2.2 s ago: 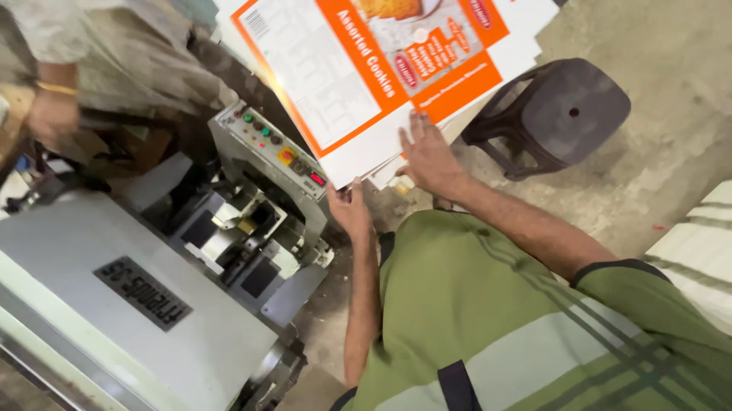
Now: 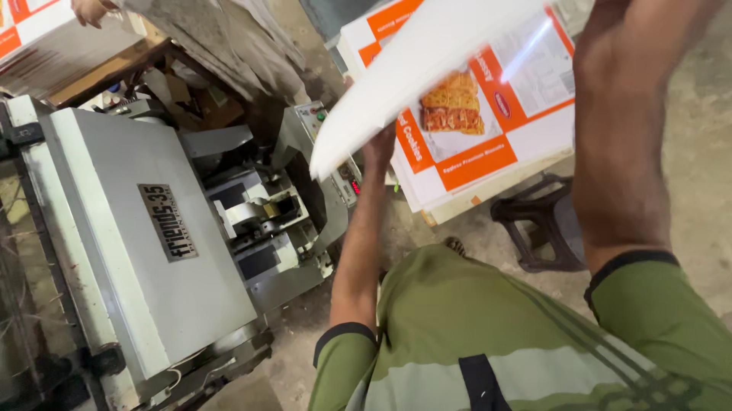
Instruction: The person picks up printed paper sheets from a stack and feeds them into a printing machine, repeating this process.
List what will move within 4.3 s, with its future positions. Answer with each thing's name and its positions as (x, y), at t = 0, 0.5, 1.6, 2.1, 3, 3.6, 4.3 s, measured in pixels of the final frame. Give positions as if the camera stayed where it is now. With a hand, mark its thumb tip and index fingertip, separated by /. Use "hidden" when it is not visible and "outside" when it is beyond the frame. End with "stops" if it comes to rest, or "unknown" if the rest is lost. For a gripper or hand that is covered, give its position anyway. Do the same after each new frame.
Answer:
orange and white printed cookie-box sheet: (429, 63) (448, 46) (460, 89) (434, 85) (271, 191) (271, 231) hidden
orange and white printed cookie-box sheet: hidden hidden (543, 157) (559, 93) (388, 202) (388, 202) (494, 69)
left hand: (397, 108)/(389, 101) (377, 136)/(378, 137) (386, 174)/(372, 160) (355, 189)/(344, 179) (264, 281)/(254, 277) (239, 313)/(231, 315) (430, 171)/(409, 164)

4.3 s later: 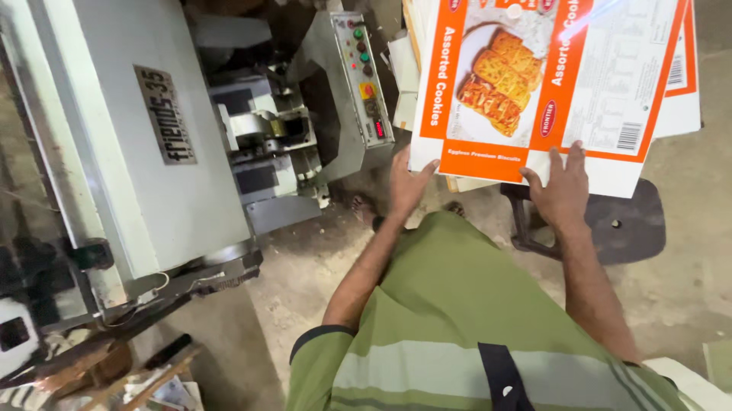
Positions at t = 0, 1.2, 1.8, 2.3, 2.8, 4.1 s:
orange and white printed cookie-box sheet: (549, 74) (243, 143) hidden hidden (169, 208) hidden
orange and white printed cookie-box sheet: hidden hidden (453, 87) (536, 36) (427, 97) hidden
left hand: (429, 163)/(408, 146) (229, 227)/(222, 219) (100, 243)/(103, 236) (433, 160)/(417, 141) (305, 164)/(289, 143) (263, 182)/(261, 172)
right hand: (532, 172)/(563, 150) (307, 166)/(313, 148) (399, 133)/(409, 107) (516, 150)/(544, 135) (557, 170)/(565, 153) unknown

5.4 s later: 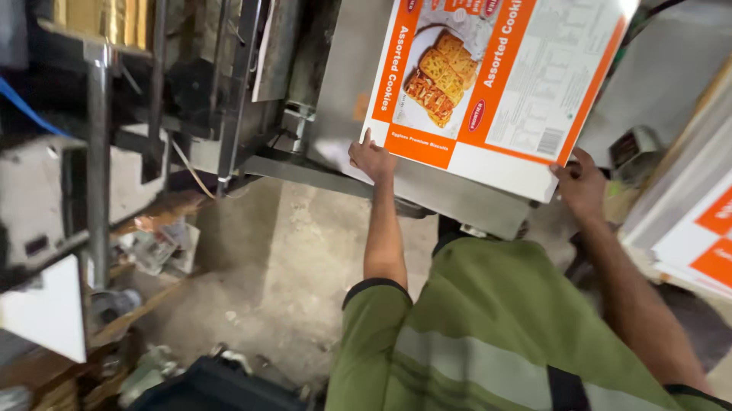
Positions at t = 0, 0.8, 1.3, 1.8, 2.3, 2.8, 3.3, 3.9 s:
orange and white printed cookie-box sheet: (498, 69) hidden hidden (416, 108) hidden hidden hidden hidden
orange and white printed cookie-box sheet: hidden outside outside outside (505, 63) hidden hidden (405, 123)
left hand: (375, 144)/(370, 129) (491, 130)/(493, 119) (703, 215)/(697, 197) (502, 154)/(501, 132) (376, 140)/(372, 126) (357, 122)/(358, 108) (669, 219)/(657, 186) (531, 155)/(524, 131)
right hand: (556, 165)/(570, 151) outside outside outside (557, 166)/(570, 152) (684, 209)/(715, 188) outside outside

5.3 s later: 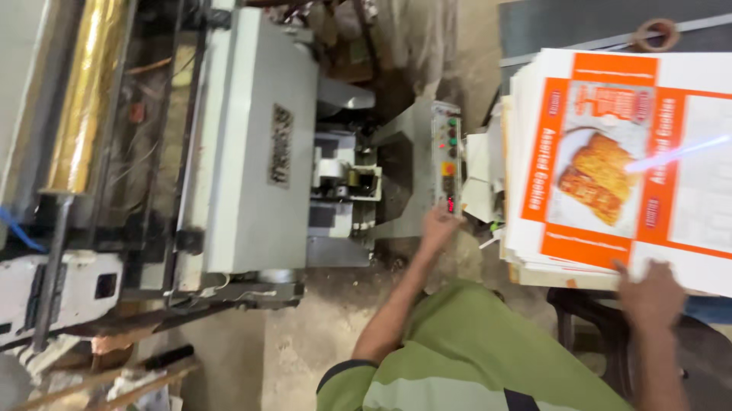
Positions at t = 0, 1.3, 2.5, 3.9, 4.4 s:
orange and white printed cookie-box sheet: (640, 166) (360, 164) hidden hidden hidden
orange and white printed cookie-box sheet: hidden hidden (600, 171) (292, 183) hidden
left hand: (456, 211)/(451, 198) (297, 241)/(294, 232) (499, 237)/(492, 226) (258, 238)/(259, 230) (494, 211)/(480, 195)
right hand: (619, 258)/(658, 265) (411, 220)/(418, 203) (597, 255)/(622, 247) (348, 212)/(349, 188) (649, 251)/(693, 248)

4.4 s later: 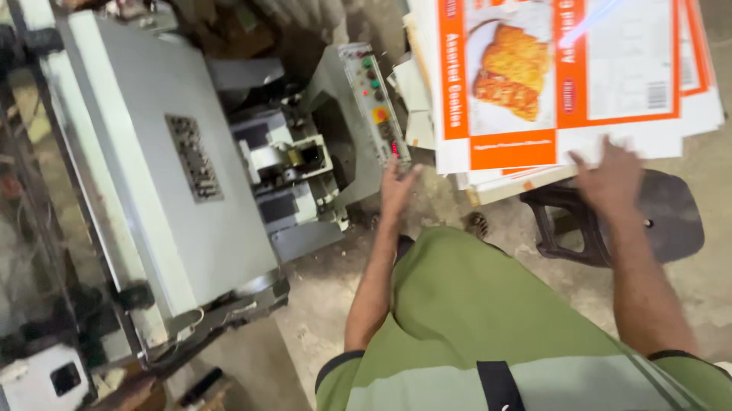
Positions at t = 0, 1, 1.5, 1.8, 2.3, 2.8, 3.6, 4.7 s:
orange and white printed cookie-box sheet: (560, 63) (287, 151) (265, 177) (253, 190) (227, 217) (186, 260) hidden hidden
orange and white printed cookie-box sheet: hidden hidden hidden (493, 90) (571, 59) (459, 105) (257, 169) hidden
left hand: (411, 165)/(393, 152) (271, 242)/(259, 232) (234, 247)/(236, 251) (146, 262)/(140, 253) (469, 171)/(445, 153) (340, 181)/(314, 154) (249, 251)/(240, 248) (453, 138)/(444, 122)
right hand: (568, 153)/(606, 137) (367, 172)/(371, 151) (306, 214)/(308, 198) (442, 163)/(461, 129) (553, 155)/(580, 151) (578, 161)/(581, 139) (315, 198)/(322, 181) (599, 135)/(627, 127)

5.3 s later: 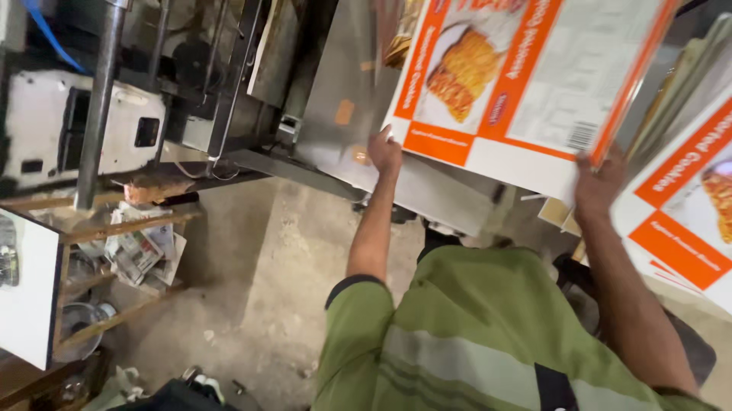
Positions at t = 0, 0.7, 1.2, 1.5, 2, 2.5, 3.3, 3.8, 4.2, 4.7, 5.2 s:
orange and white printed cookie-box sheet: (526, 69) (366, 50) (366, 50) (366, 50) (366, 50) hidden hidden hidden hidden hidden hidden
orange and white printed cookie-box sheet: hidden outside outside outside (606, 78) (461, 49) hidden hidden (406, 51) hidden hidden
orange and white printed cookie-box sheet: hidden hidden hidden hidden hidden hidden outside outside (609, 83) (466, 64) hidden
left hand: (389, 137)/(388, 121) (296, 106)/(297, 97) (633, 190)/(622, 159) (663, 198)/(676, 172) (424, 123)/(419, 102) (350, 124)/(348, 111) (649, 181)/(643, 163) (700, 157)/(707, 125) (436, 130)/(428, 108) (355, 128)/(352, 116) (407, 75)/(412, 68)
right hand: (580, 158)/(598, 144) outside/(693, 340) (726, 264)/outside outside (652, 186)/(679, 165) (514, 142)/(528, 126) (731, 258)/outside outside (651, 187)/(680, 169) (516, 143)/(525, 135) (694, 203)/outside

